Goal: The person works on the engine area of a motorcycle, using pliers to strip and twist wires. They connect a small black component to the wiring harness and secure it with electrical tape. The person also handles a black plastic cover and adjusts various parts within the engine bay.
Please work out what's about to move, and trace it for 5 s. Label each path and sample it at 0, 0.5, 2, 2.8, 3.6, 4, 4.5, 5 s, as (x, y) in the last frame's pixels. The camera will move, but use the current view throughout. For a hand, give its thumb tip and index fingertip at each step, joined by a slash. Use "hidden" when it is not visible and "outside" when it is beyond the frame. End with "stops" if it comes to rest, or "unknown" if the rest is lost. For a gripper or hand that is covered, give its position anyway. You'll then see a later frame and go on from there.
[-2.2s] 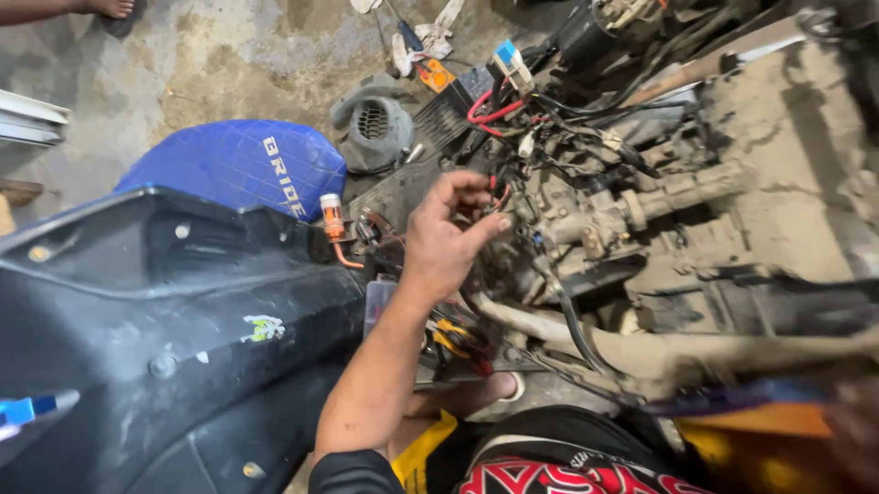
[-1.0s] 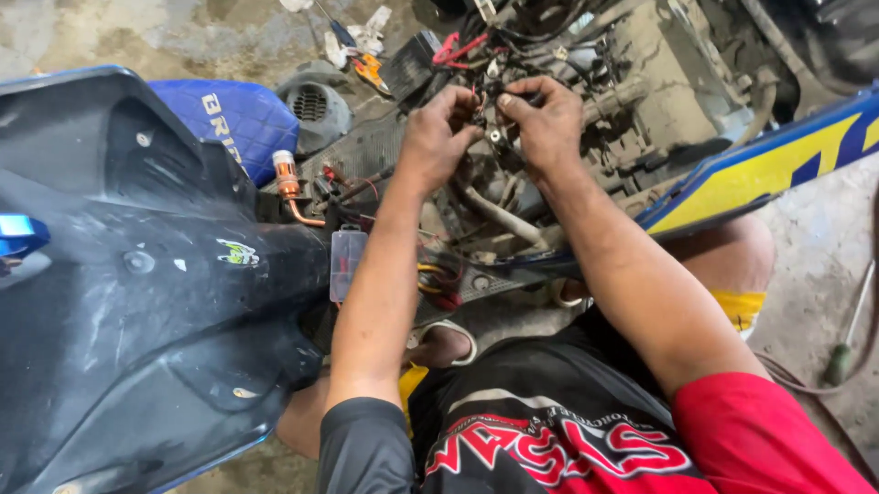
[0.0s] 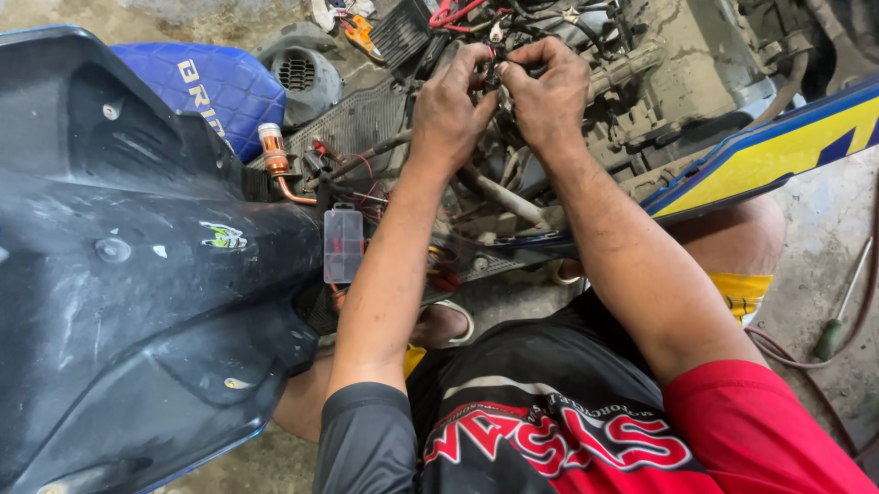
black electrical tape roll: (526, 71) (520, 71) hidden hidden (478, 60) (478, 73) stops
red and black wire bundle: (490, 66) (487, 64) (484, 70) (484, 59) (469, 59) (466, 71) (454, 69) (464, 71)
left hand: (497, 94)/(490, 54) (494, 93)/(486, 51) (483, 63)/(483, 70) (478, 52)/(481, 53) (458, 49)/(453, 17) (459, 50)/(460, 58) (452, 68)/(446, 71) (466, 57)/(462, 72)
right hand: (506, 63)/(511, 60) (499, 64)/(501, 61) (486, 73)/(485, 64) (489, 58)/(483, 62) (475, 53)/(482, 43) (466, 85)/(472, 64) (462, 81)/(466, 57) (473, 86)/(482, 53)

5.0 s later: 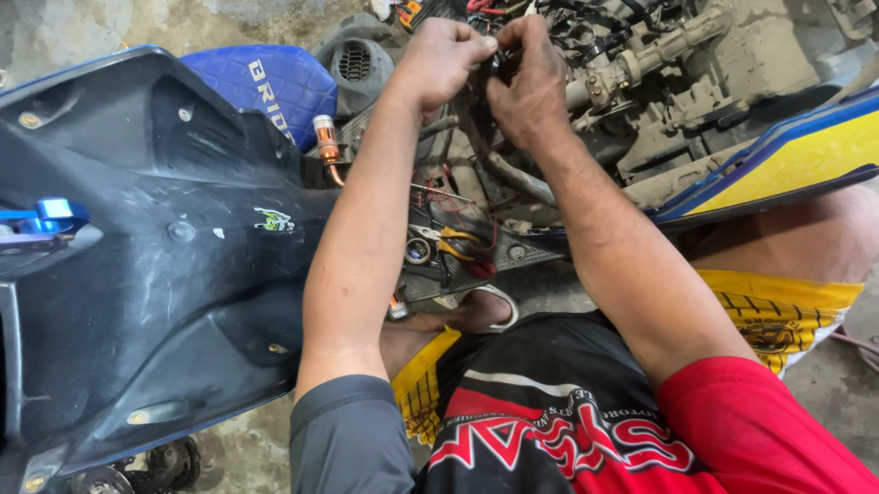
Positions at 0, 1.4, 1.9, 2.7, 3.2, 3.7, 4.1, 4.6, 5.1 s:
black electrical tape roll: (505, 62) (528, 52) (525, 54) hidden hidden hidden hidden hidden hidden
red and black wire bundle: (493, 58) (507, 61) (506, 61) (494, 40) (477, 29) (482, 17) (508, 19) stops
left hand: (497, 43)/(493, 59) (512, 33)/(508, 42) (505, 58)/(501, 52) (492, 47)/(457, 6) (492, 54)/(452, 17) (499, 50)/(460, 20) (520, 46)/(495, 37) (520, 48)/(495, 20) (518, 51)/(490, 26)
right hand: (504, 73)/(509, 38) (519, 52)/(519, 49) (506, 54)/(512, 56) (503, 22)/(500, 6) (494, 23)/(504, 19) outside/(517, 5) (537, 15)/(528, 26) (517, 25)/(519, 37) (518, 24)/(514, 13)

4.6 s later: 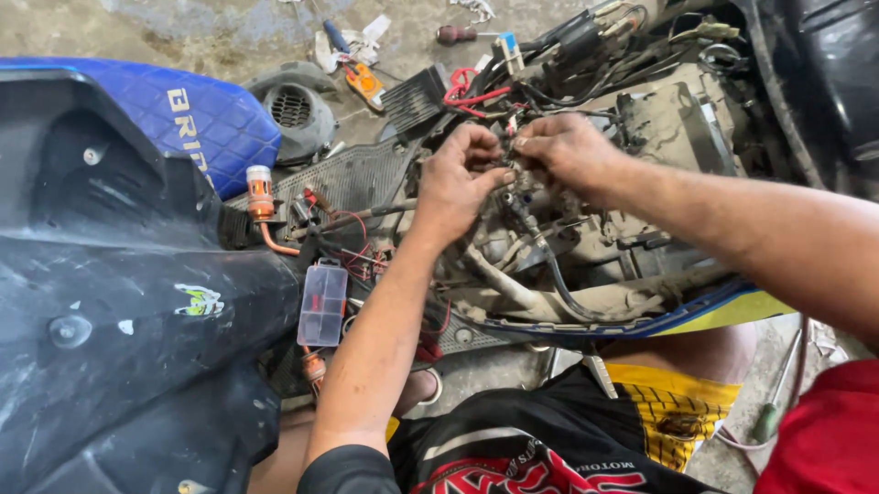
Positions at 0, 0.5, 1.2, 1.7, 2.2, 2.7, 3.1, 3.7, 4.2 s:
black electrical tape roll: hidden hidden (508, 135) (516, 132) (516, 137) (515, 130) (514, 124) stops
left hand: (513, 171)/(495, 143) (514, 174)/(496, 151) (520, 173)/(490, 135) (511, 167)/(493, 135) (509, 168)/(507, 146) (513, 135)/(512, 143) (505, 130)/(507, 148) (496, 114)/(499, 123) (531, 151)/(524, 142)
right hand: (516, 153)/(514, 162) (518, 153)/(513, 141) (514, 153)/(517, 140) (518, 151)/(532, 148) (519, 159)/(526, 151) (515, 152)/(523, 148) (519, 149)/(528, 147) (514, 129)/(525, 129) (526, 136)/(526, 127)

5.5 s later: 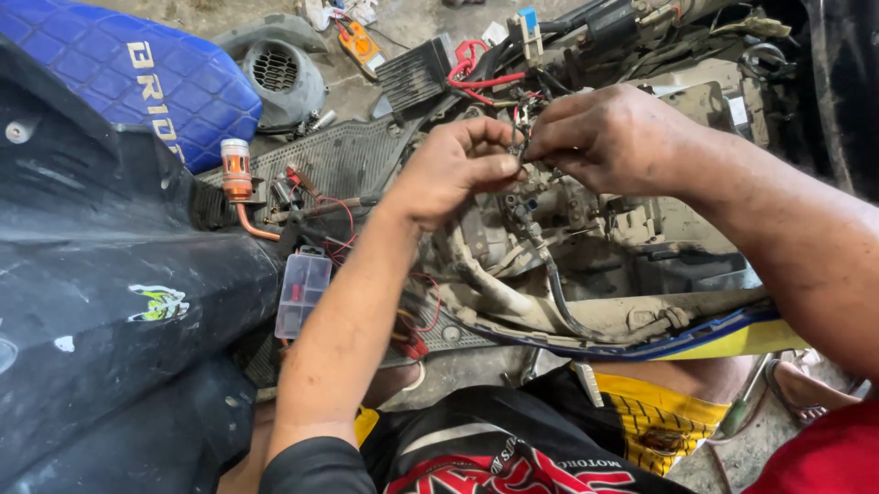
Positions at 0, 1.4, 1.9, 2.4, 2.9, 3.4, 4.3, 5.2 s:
red and black wire bundle: (519, 147) (503, 138) (507, 141) (507, 128) (511, 134) (509, 129) stops
left hand: (515, 168)/(514, 146) (514, 160)/(509, 157) (515, 165)/(506, 161) (522, 155)/(510, 150) (510, 148)/(513, 153) stops
right hand: (546, 157)/(525, 159) (519, 136)/(532, 127) (517, 145)/(518, 136) (544, 136)/(540, 127) (534, 143)/(541, 141) (523, 152)/(507, 126) (522, 137)/(542, 141) (508, 143)/(524, 141)

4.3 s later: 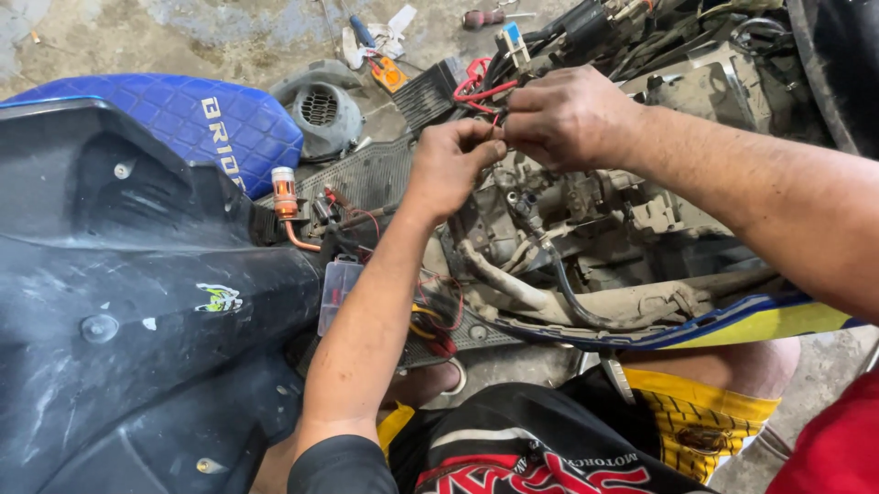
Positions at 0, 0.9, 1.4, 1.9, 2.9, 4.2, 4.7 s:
red and black wire bundle: (497, 128) (494, 132) (490, 127) (488, 138) (480, 150) (492, 129) (490, 128)
left hand: (504, 148)/(505, 140) (497, 147)/(498, 138) (495, 145)/(500, 141) (481, 177)/(478, 149) (480, 168)/(477, 156) (488, 159)/(486, 128) (499, 148)/(487, 143)
right hand: (506, 135)/(524, 136) (498, 142)/(514, 139) (503, 141)/(496, 134) (513, 148)/(516, 144) (500, 156)/(488, 150) (505, 129)/(501, 124) (507, 152)/(507, 138)

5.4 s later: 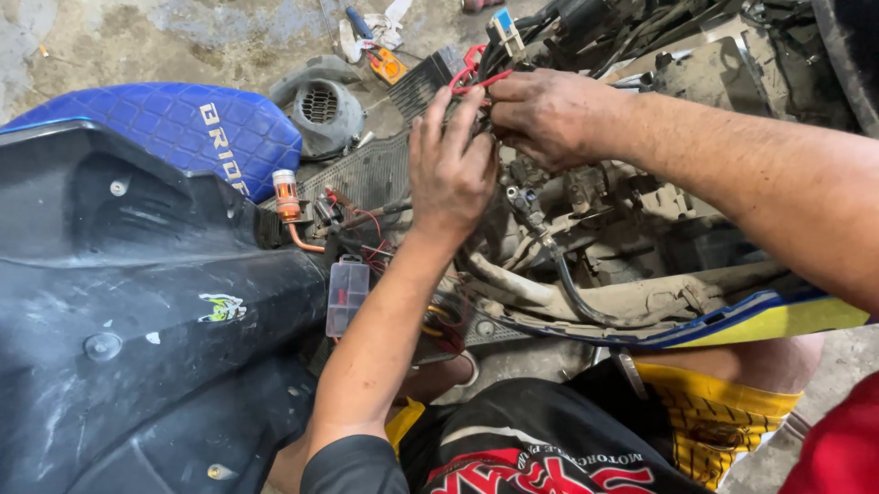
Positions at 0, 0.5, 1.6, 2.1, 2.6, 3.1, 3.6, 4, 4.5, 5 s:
red and black wire bundle: (488, 123) (483, 143) (485, 149) (479, 153) (480, 149) (488, 158) (485, 155) stops
left hand: (488, 138)/(482, 144) (496, 179)/(475, 141) (495, 177)/(479, 149) (486, 168)/(474, 149) (480, 169)/(474, 145) (484, 163)/(490, 145) (476, 155)/(480, 145) (487, 172)/(482, 141) (476, 163)/(475, 135) (481, 149)/(474, 144)
right hand: (502, 143)/(507, 130) (509, 142)/(514, 131) (511, 153)/(503, 135) (497, 156)/(467, 127) (497, 154)/(494, 145) (496, 159)/(482, 148) (496, 154)/(487, 144) (503, 133)/(486, 130) (488, 133)/(509, 142) (480, 135)/(500, 138)

